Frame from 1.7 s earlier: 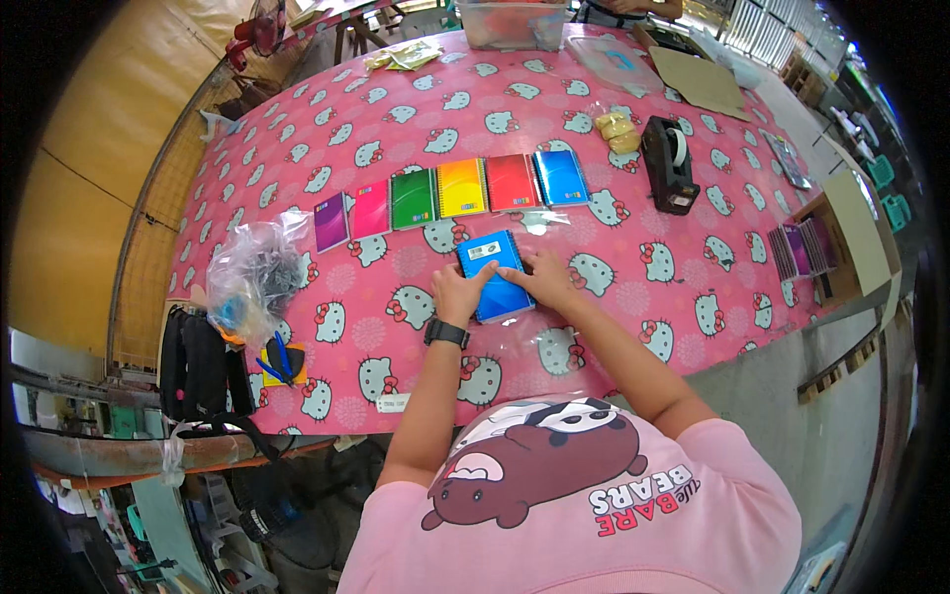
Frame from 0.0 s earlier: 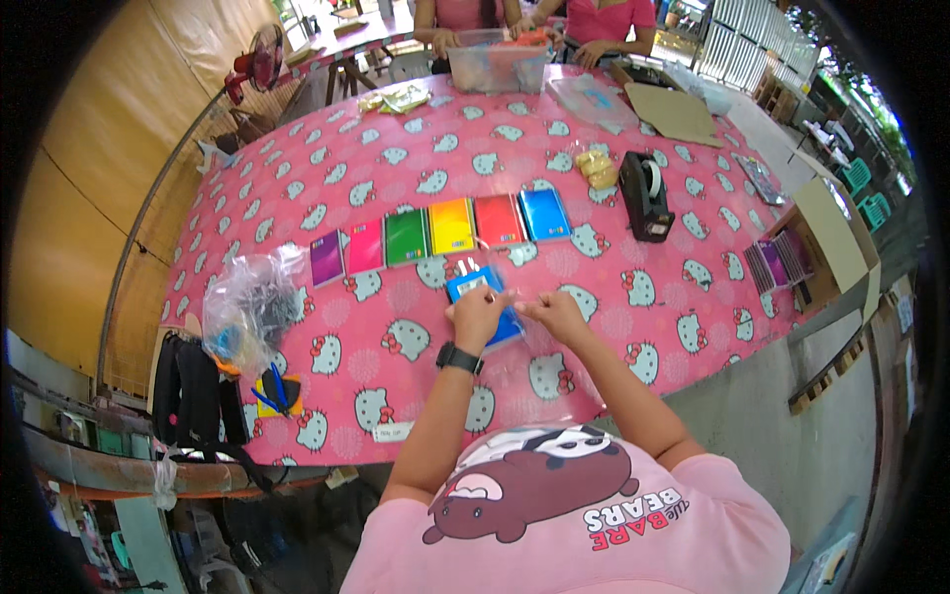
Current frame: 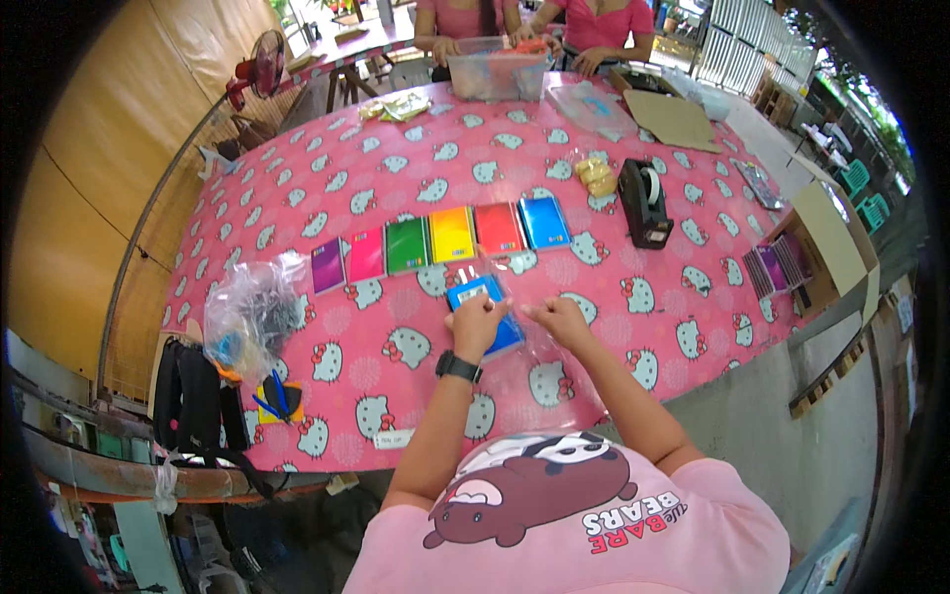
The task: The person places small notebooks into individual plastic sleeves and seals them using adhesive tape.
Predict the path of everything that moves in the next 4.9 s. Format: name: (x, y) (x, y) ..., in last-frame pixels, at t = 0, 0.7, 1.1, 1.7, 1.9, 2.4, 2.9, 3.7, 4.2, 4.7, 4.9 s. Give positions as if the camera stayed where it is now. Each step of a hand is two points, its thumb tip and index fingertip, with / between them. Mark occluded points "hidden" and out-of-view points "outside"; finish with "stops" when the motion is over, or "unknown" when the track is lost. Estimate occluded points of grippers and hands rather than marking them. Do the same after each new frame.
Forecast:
clear plastic wrapping sheet: (508, 307) (500, 314) (496, 317) (493, 320) (490, 322) (493, 324) (485, 322) (446, 330) (475, 322) stops
left hand: (508, 303)/(495, 314) (488, 286)/(477, 292) (505, 320)/(445, 296) (483, 318)/(443, 307) (479, 316)/(445, 305) (481, 320)/(450, 306) (471, 313)/(448, 305) (425, 346)/(391, 319) (473, 337)/(428, 302) (485, 351)/(465, 324) (486, 350)/(468, 324)
right hand: (524, 315)/(543, 319) (527, 356)/(521, 350) (513, 348)/(502, 336) (486, 322)/(498, 290) (485, 324)/(502, 277) (554, 306)/(568, 277) (480, 328)/(479, 292) (468, 331)/(463, 302) (459, 307)/(473, 309) (457, 322)/(472, 318) (460, 322)/(479, 318)

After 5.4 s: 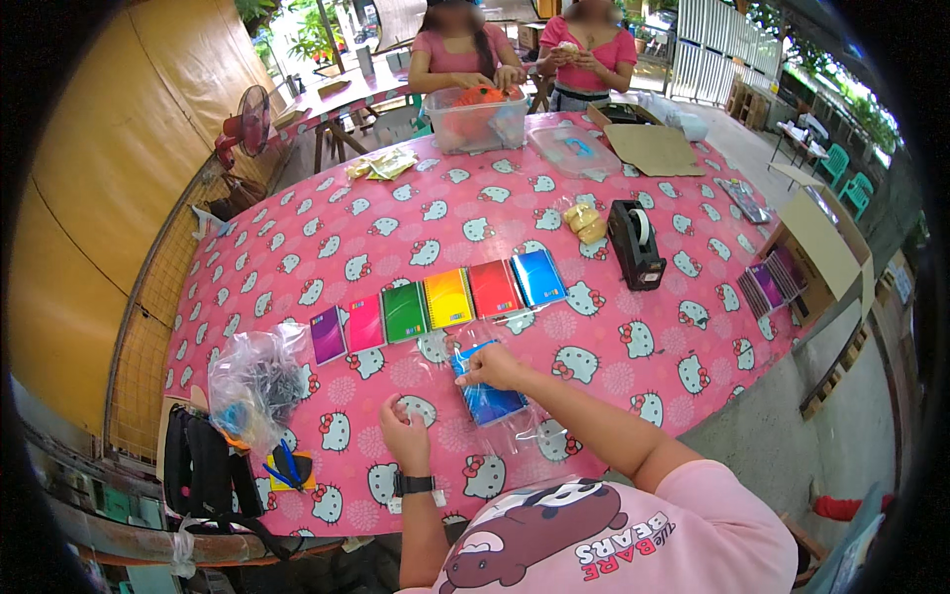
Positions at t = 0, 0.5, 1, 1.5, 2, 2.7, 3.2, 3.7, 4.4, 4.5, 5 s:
orange and green Bravo snack pack: hidden hidden hidden hidden hidden (566, 177) (555, 191) (749, 232) (757, 295) (736, 308) (730, 321)
left hand: (422, 409)/(403, 396) (497, 418)/(477, 392) (470, 397)/(464, 371) (478, 398)/(467, 364) (496, 395)/(485, 360) (493, 402)/(479, 366) (490, 414)/(477, 376) (477, 404)/(464, 366) (484, 398)/(472, 363) stops
right hand: (457, 383)/(482, 379) (464, 376)/(482, 377) (479, 378)/(488, 379) (509, 413)/(489, 355) (491, 417)/(480, 343) (576, 211)/(581, 199) (557, 203)/(568, 191) (742, 246)/(739, 245) (769, 303)/(753, 288) (753, 310)/(738, 298) (752, 310)/(726, 301)

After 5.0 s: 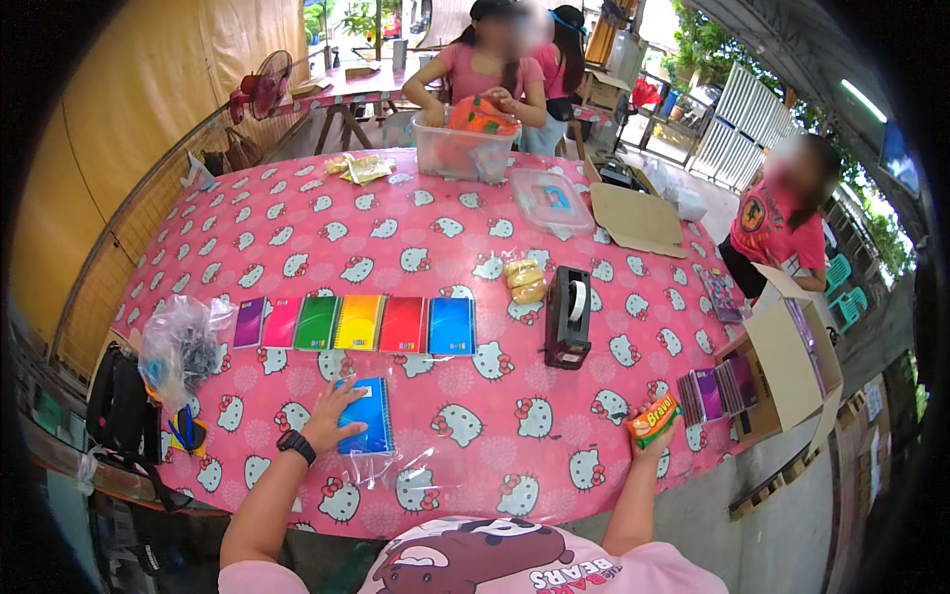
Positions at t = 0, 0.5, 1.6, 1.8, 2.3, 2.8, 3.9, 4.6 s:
orange and green Bravo snack pack: (653, 420) (649, 418) (647, 422) (646, 423) (646, 423) (644, 423) (643, 422) (704, 362)
right hand: (683, 413)/(657, 397) (678, 410)/(657, 395) (682, 410)/(655, 394) (681, 411)/(655, 395) (681, 411)/(655, 395) (681, 410)/(655, 395) (677, 412)/(652, 395) (693, 365)/(715, 351)

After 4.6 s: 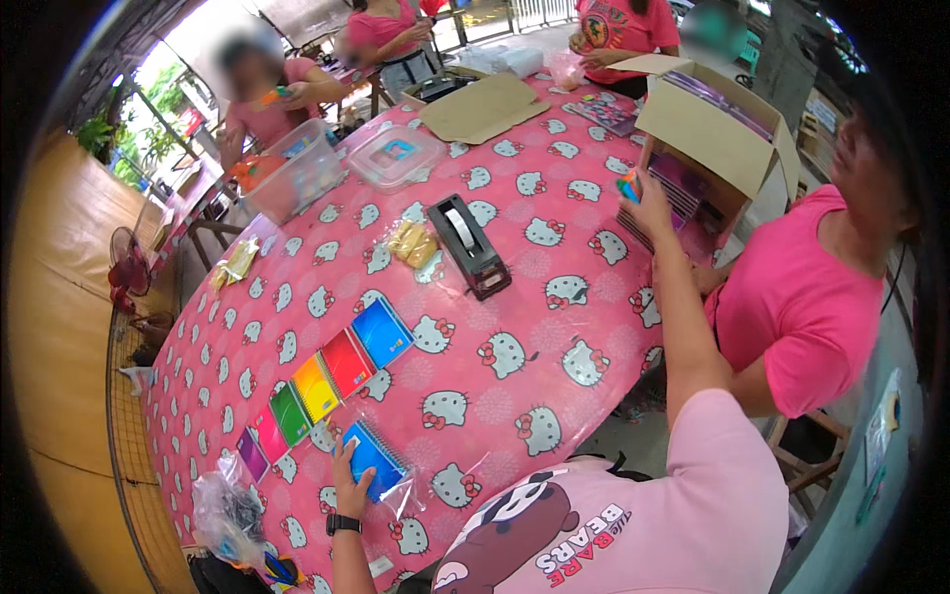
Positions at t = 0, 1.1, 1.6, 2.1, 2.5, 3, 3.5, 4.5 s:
orange and green Bravo snack pack: (631, 187) (664, 217) (664, 217) (664, 217) (664, 217) (664, 217) (664, 217) (626, 270)
right hand: (623, 196)/(635, 169) (400, 453)/(383, 445) (399, 459)/(375, 439) (397, 471)/(372, 438) (393, 475)/(369, 427) (405, 433)/(390, 394) (628, 235)/(634, 217) (637, 276)/(643, 279)

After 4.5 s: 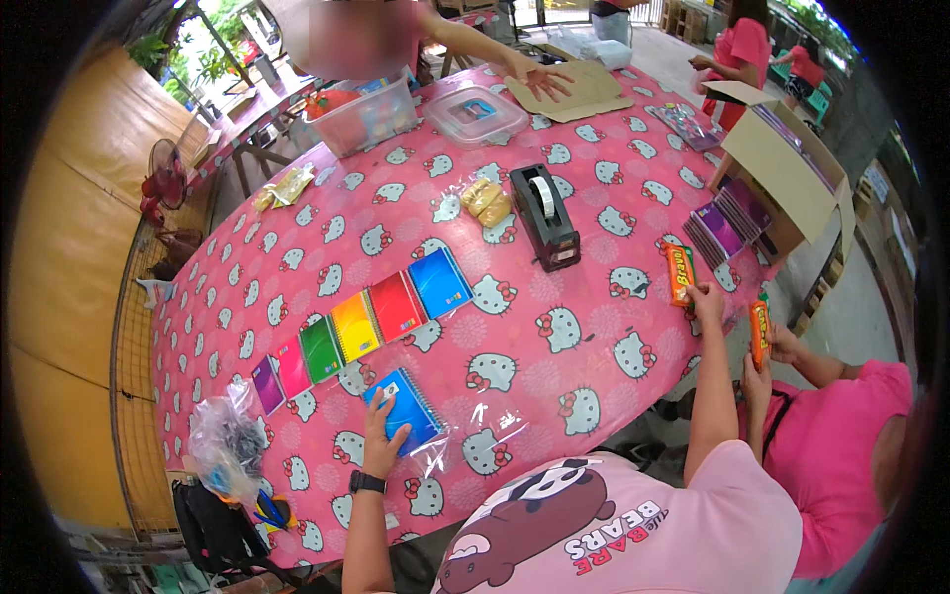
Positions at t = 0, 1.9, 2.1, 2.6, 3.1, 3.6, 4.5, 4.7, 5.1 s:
right hand: (688, 285)/(692, 290) (725, 244)/(740, 252) (715, 256)/(734, 259) (644, 269)/(664, 247) (551, 320)/(550, 316) (565, 218)/(575, 221) (399, 409)/(422, 394) (437, 398)/(459, 370) (502, 363)/(500, 354)

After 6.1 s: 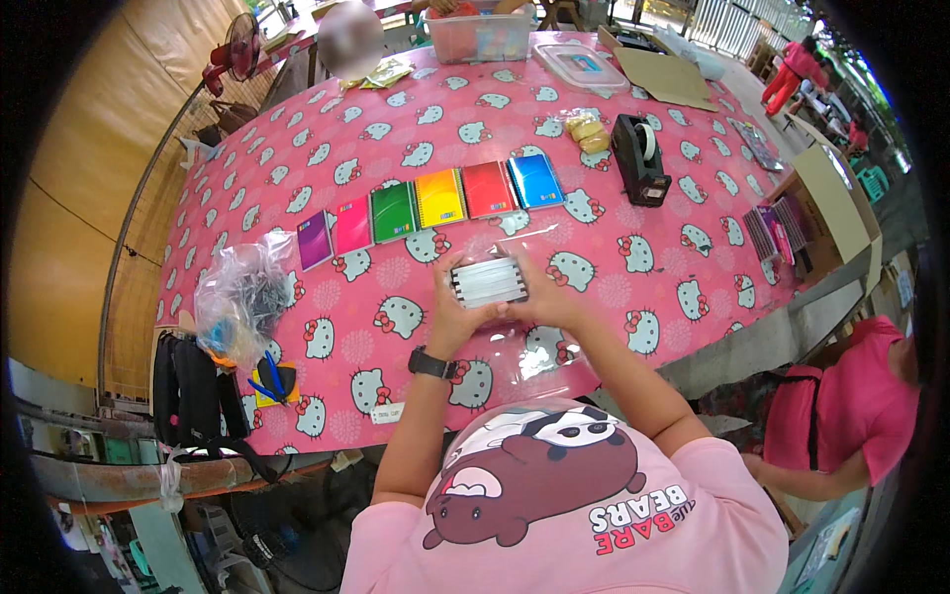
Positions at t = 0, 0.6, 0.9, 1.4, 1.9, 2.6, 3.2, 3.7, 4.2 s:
left hand: (504, 305)/(459, 253) (496, 308)/(489, 294) (488, 308)/(485, 304) (445, 324)/(450, 289) (468, 334)/(496, 295) (461, 333)/(488, 297) (466, 332)/(493, 294) (478, 326)/(488, 279) (500, 305)/(451, 247)
right hand: (498, 312)/(500, 244) (514, 252)/(531, 243) (548, 250)/(546, 248) (538, 321)/(495, 300) (519, 273)/(495, 256) (658, 168)/(663, 176) (500, 249)/(509, 253) (537, 281)/(554, 271) (498, 251)/(497, 248)

